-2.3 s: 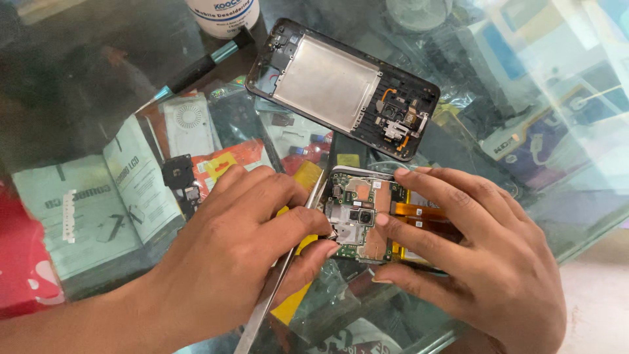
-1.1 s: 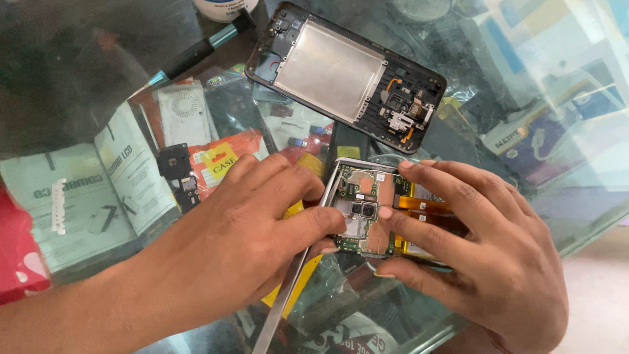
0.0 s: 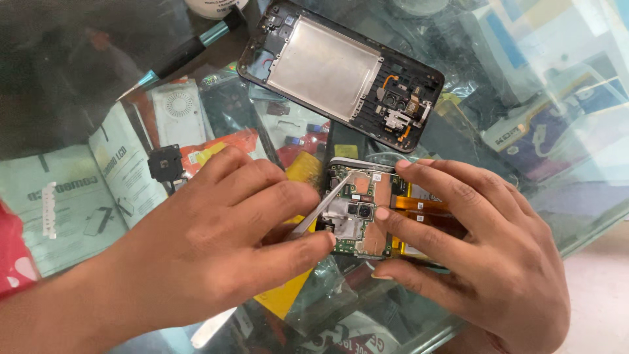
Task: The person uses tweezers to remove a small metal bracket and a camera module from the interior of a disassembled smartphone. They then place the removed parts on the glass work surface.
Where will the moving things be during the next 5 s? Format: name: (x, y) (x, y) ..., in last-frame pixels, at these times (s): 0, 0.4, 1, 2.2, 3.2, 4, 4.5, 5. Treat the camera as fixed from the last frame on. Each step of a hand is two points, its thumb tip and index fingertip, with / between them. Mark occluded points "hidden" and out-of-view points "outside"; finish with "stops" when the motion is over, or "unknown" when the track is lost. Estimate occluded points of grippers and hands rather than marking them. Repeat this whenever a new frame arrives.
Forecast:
metal tweezers: (275, 256) (277, 256) (278, 259) (244, 256) (277, 262) (273, 261) (273, 261) (266, 266)
left hand: (287, 258)/(323, 238) (290, 261)/(319, 230) (291, 263)/(321, 228) (320, 234)/(302, 219) (334, 249)/(320, 234) (330, 247)/(319, 229) (331, 251)/(317, 233) (327, 259)/(312, 240)

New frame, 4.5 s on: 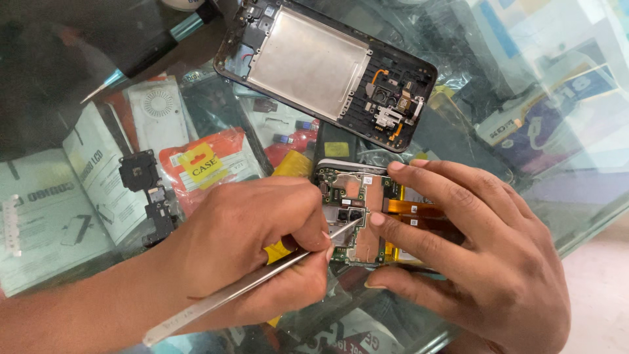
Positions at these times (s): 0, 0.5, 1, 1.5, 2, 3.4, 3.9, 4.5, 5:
metal tweezers: (254, 280) (246, 286) (223, 282) (233, 289) (221, 275) (243, 253) (240, 253) (251, 253) (245, 255)
left hand: (317, 267)/(301, 249) (313, 275)/(296, 256) (296, 272)/(276, 257) (303, 270)/(285, 254) (297, 262)/(277, 246) (307, 237)/(292, 224) stops
right hand: (373, 282)/(384, 218) (377, 278)/(385, 220) (374, 283)/(386, 222) (372, 284)/(382, 221) (371, 283)/(381, 223) (384, 284)/(397, 189) (381, 284)/(390, 193) stops

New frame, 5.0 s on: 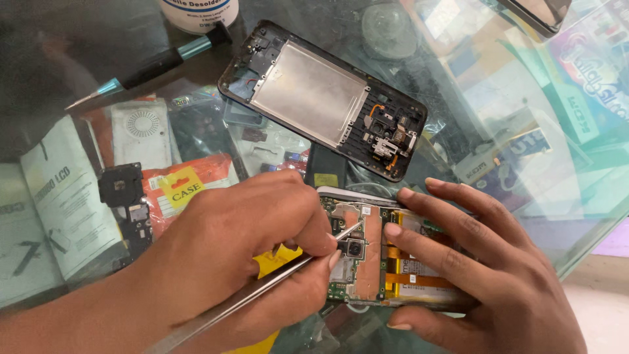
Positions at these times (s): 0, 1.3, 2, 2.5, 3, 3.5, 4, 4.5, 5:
metal tweezers: (255, 290) (210, 275) (203, 263) (274, 272) (313, 283) (344, 291) (367, 271) (368, 251) (367, 247)
opened smartphone with exposed circuit board and battery: (407, 255) (402, 253) (403, 256) (406, 258) (418, 275) (413, 261) (411, 253) (409, 244) (412, 242)
left hand: (323, 271)/(305, 261) (301, 242)/(272, 227) (307, 228)/(285, 222) (337, 261)/(324, 210) (331, 267)/(373, 236) (399, 280)/(405, 236) (404, 304)/(406, 237) (388, 298)/(391, 233) (389, 293)/(392, 230)
right hand: (388, 324)/(392, 228) (392, 318)/(394, 231) (390, 329)/(398, 232) (432, 269)/(477, 184) (453, 270)/(429, 233) (447, 268)/(423, 230) (446, 249)/(444, 188) (448, 273)/(472, 197) (448, 270)/(466, 205)

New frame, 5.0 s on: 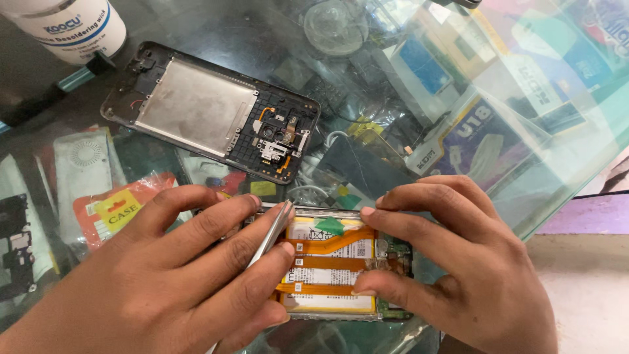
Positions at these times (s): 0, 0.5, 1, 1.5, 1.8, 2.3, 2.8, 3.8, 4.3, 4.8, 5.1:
metal tweezers: (248, 273) (244, 279) (225, 311) (233, 313) (234, 315) (233, 311) (223, 314) outside outside outside outside
opened smartphone with exposed circuit board and battery: (307, 262) (304, 262) (297, 271) (302, 275) (304, 278) (306, 278) (300, 288) (277, 311) (298, 281) stops
left hand: (278, 321)/(274, 252) (274, 321)/(273, 252) (273, 337)/(278, 256) (277, 338)/(281, 257) (280, 340)/(282, 258) (283, 339)/(283, 258) (279, 351)/(273, 265) outside outside outside outside
right hand: (361, 286)/(370, 213) (360, 316)/(377, 218) outside/(343, 229) outside/(344, 229) outside/(340, 227) outside/(342, 227) outside/(412, 249) (357, 310)/(398, 261) (355, 285)/(371, 256) (360, 284)/(367, 264) (359, 285)/(362, 268)

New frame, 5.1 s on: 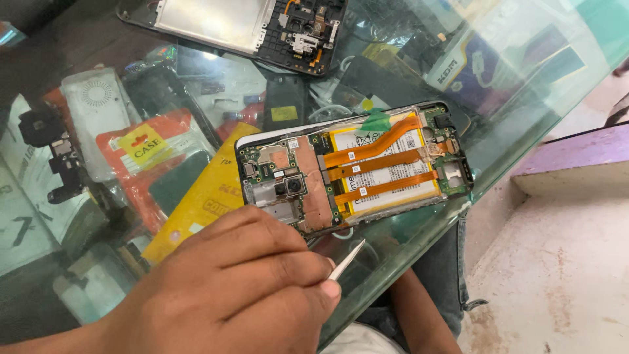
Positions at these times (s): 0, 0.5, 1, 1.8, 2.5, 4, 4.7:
metal tweezers: (300, 315) (303, 306) (309, 304) (312, 301) (311, 298) (295, 281) (311, 302)
left hand: (321, 296)/(317, 288) (317, 314)/(329, 279) (334, 292)/(313, 293) (339, 292)/(316, 295) (338, 289)/(314, 292) (317, 280)/(311, 267) (332, 282)/(306, 295)
right hand: (363, 227)/(365, 212) (426, 289)/(412, 277) (387, 199)/(371, 157) (388, 211)/(374, 162) (388, 216)/(376, 164) (383, 219)/(379, 169) (379, 215)/(376, 167)

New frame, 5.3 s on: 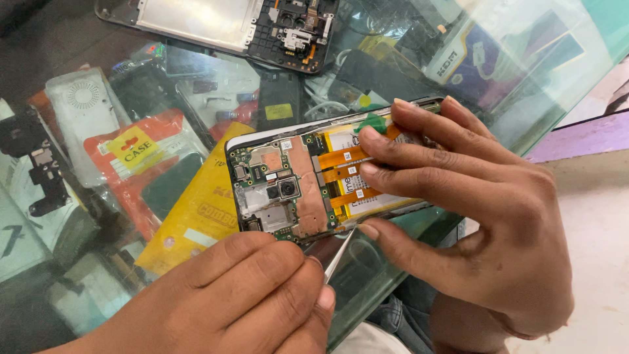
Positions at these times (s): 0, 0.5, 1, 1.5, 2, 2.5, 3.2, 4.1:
left hand: (323, 293)/(299, 308) (321, 290)/(302, 306) (325, 291)/(305, 287) (327, 293)/(306, 302) (323, 308)/(305, 302) (322, 309)/(305, 306) (317, 290)/(320, 293) (325, 287)/(316, 303)
right hand: (370, 232)/(372, 175) (373, 228)/(371, 179) (371, 226)/(369, 179) (370, 227)/(368, 180) (372, 229)/(369, 180) (369, 225)/(368, 182) (367, 229)/(369, 181) (382, 209)/(367, 177)

